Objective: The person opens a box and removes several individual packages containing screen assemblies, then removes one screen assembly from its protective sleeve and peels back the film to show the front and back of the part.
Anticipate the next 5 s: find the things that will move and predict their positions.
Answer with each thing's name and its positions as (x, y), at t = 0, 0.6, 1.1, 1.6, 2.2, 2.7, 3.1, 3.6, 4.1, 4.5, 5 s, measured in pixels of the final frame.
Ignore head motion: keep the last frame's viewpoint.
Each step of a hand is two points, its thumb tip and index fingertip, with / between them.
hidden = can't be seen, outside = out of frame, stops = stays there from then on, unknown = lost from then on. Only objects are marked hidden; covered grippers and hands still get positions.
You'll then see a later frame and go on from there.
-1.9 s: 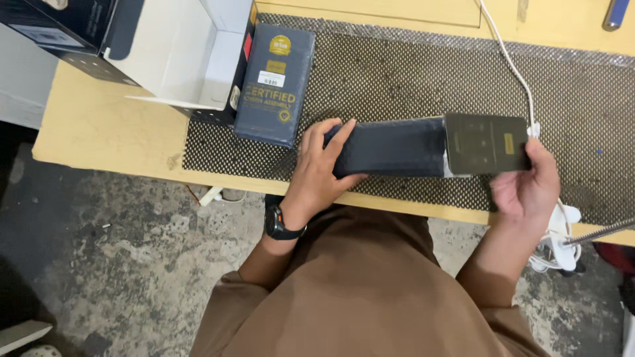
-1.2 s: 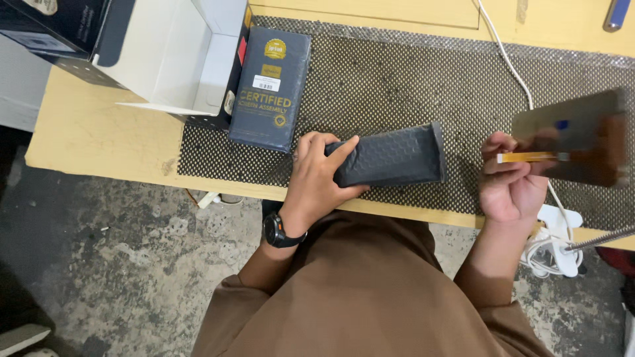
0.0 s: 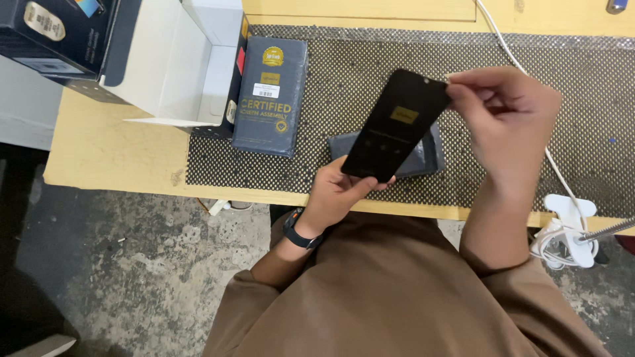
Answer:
phone screen assembly: (397, 126) (377, 116) (372, 121) (388, 150) (380, 148) (385, 147) (386, 148) (389, 147) (391, 149) (389, 159) (384, 173)
clear protective film with gold label: (397, 126) (360, 168) (396, 208) (393, 210) (384, 192) (379, 196) (381, 195) (381, 195) (393, 175) (389, 159) (384, 173)
left hand: (378, 188)/(382, 174) (375, 189)/(366, 175) (357, 191)/(348, 157) (351, 197)/(347, 165) (325, 174)/(316, 146) (327, 175)/(317, 147) (328, 174)/(320, 146) (330, 173)/(323, 146) (333, 176)/(327, 149) (339, 187)/(337, 150) (329, 189)/(338, 158)
right hand: (452, 87)/(454, 86) (374, 213)/(375, 213) (459, 202)/(458, 205) (464, 198)/(459, 197) (443, 192)/(439, 190) (446, 197)/(443, 192) (450, 198)/(446, 192) (454, 196)/(450, 192) (458, 183)/(457, 180) (461, 170)/(468, 162) (446, 191)/(444, 189)

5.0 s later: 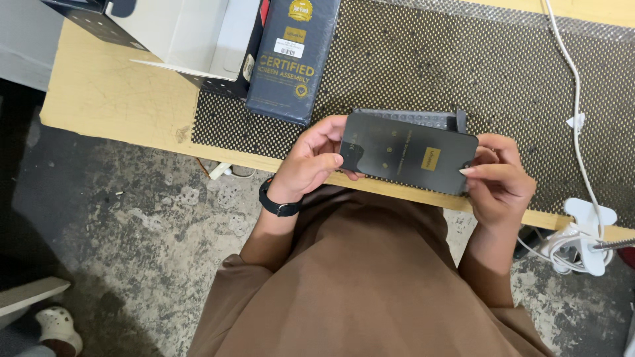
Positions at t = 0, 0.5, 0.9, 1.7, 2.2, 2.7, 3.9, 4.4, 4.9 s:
phone screen assembly: (408, 153) (405, 158) (405, 158) (412, 167) (436, 145) (435, 132) (417, 153) (416, 97) (414, 101)
clear protective film with gold label: (408, 153) (405, 158) (405, 158) (414, 152) (442, 123) (440, 110) (427, 159) (416, 97) (414, 101)
left hand: (347, 163)/(360, 131) (343, 164)/(359, 132) (348, 168)/(368, 130) (362, 146)/(376, 141) (369, 117)/(389, 105) (363, 103)/(383, 88) (368, 130)/(388, 120) (374, 145)/(369, 127) (375, 152)/(367, 135)
right hand: (470, 179)/(468, 177) (460, 198)/(461, 199) (464, 193)/(463, 193) (489, 160)/(487, 158) (541, 127)/(541, 125) (542, 117)/(542, 113) (497, 206)/(500, 204) (505, 176)/(505, 170) (384, 202)/(383, 139)

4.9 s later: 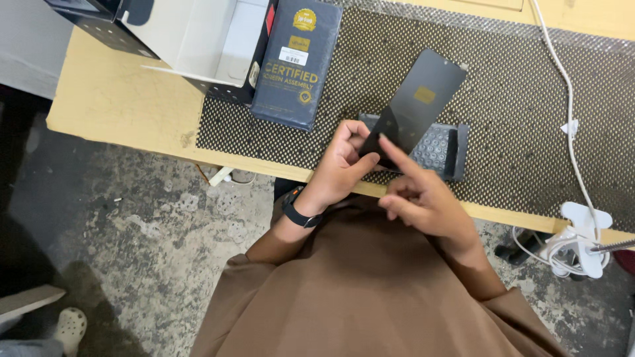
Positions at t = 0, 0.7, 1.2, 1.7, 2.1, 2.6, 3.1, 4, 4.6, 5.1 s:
phone screen assembly: (413, 109) (404, 109) (427, 127) (433, 126) (434, 126) (396, 108) (400, 112) (389, 99) (396, 103) (385, 83)
clear protective film with gold label: (413, 109) (404, 109) (427, 127) (433, 126) (434, 126) hidden hidden hidden hidden hidden
left hand: (375, 159)/(367, 141) (385, 166)/(368, 127) (394, 179)/(391, 124) (401, 181)/(392, 128) (408, 184)/(417, 150) (372, 165)/(379, 124) (370, 163)/(376, 127) (374, 149)/(375, 116) (377, 161)/(376, 117) (379, 167)/(368, 93)
right hand: (384, 207)/(383, 145) (410, 169)/(416, 127) (429, 154)/(425, 136) (432, 153)/(430, 138) (424, 162)/(424, 140) (390, 178)/(399, 141) (414, 160)/(420, 132) (383, 143)/(393, 144) (377, 163)/(383, 159) (382, 214)/(388, 213)

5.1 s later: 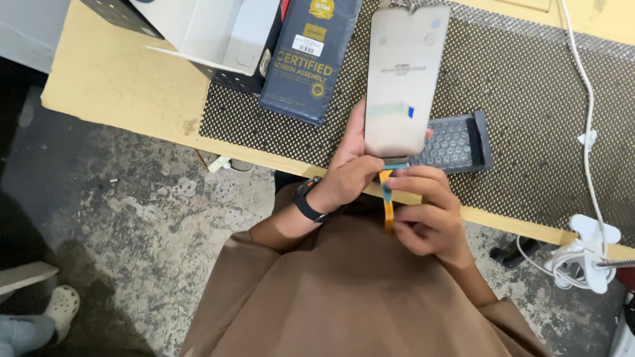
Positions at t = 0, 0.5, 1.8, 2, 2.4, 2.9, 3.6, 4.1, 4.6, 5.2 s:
phone screen assembly: (403, 84) (438, 63) (432, 75) (431, 73) (429, 73) (414, 60) (421, 67) (422, 68) (442, 78) (458, 103)
left hand: (390, 172)/(384, 93) (417, 155)/(424, 80) (417, 130)/(415, 78) (419, 131)/(416, 77) (417, 126)/(414, 74) (404, 113)/(406, 69) (404, 119)/(404, 70) (407, 120)/(404, 72) (416, 162)/(417, 85) (430, 184)/(424, 116)
right hand: (390, 221)/(395, 220) (426, 162)/(416, 182) (399, 159)/(408, 184) (400, 157)/(409, 182) (408, 156)/(412, 178) (391, 214)/(395, 193) (400, 209)/(404, 197) (405, 202)/(410, 203) (439, 197)/(447, 196) (456, 133)/(474, 138)

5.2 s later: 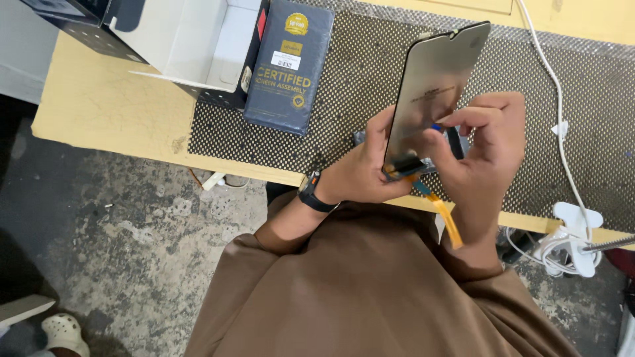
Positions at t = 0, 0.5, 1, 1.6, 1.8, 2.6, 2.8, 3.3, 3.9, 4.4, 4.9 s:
phone screen assembly: (432, 99) (443, 98) (418, 81) (430, 95) (437, 102) (396, 74) (396, 72) (401, 76) (404, 83) (401, 88) (402, 90)
left hand: (415, 180)/(402, 114) (417, 161)/(423, 111) (409, 156)/(395, 93) (410, 167)/(402, 107) (409, 174)/(409, 116) (388, 137)/(380, 91) (391, 137)/(380, 89) (378, 129)/(381, 83) (391, 137)/(401, 100) (400, 134)/(400, 118) (404, 138)/(396, 126)
right hand: (430, 127)/(448, 131) (420, 151)/(434, 149) (429, 115)/(437, 122) (404, 125)/(508, 67) (416, 130)/(510, 68) (402, 162)/(441, 106) (388, 156)/(433, 103) (406, 156)/(430, 122) (400, 161)/(423, 123) (385, 165)/(430, 112) (392, 164)/(430, 117)

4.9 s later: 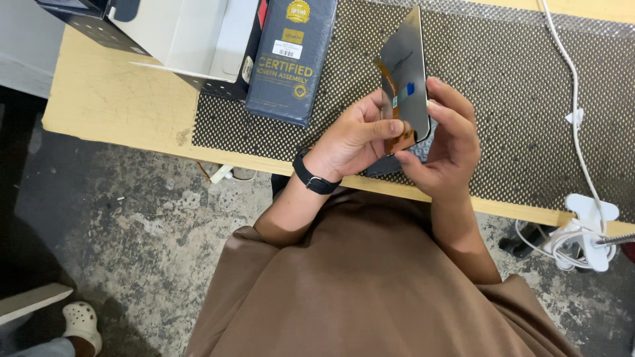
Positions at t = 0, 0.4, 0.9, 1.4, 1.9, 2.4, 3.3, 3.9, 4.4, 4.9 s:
phone screen assembly: (404, 81) (406, 85) (393, 94) (412, 108) (423, 133) (437, 147) (450, 98) (441, 108) (427, 132) (407, 146)
clear protective film with gold label: hidden hidden hidden hidden hidden hidden (449, 98) (440, 108) hidden hidden
left hand: (406, 131)/(398, 118) (405, 142)/(409, 116) (397, 149)/(415, 102) (396, 172)/(423, 108) (399, 174)/(432, 122) (404, 171)/(434, 112) (437, 178)/(452, 154) (427, 200)/(430, 196) (425, 184)/(428, 178) (418, 152)/(416, 139)
right hand: (393, 158)/(432, 109) (403, 168)/(421, 130) (396, 179)/(396, 158) (406, 163)/(406, 155) (445, 166)/(450, 165) (490, 187)/(460, 130) (452, 100)/(440, 59) (431, 124)/(440, 54) (425, 147)/(433, 69) (410, 156)/(423, 75)

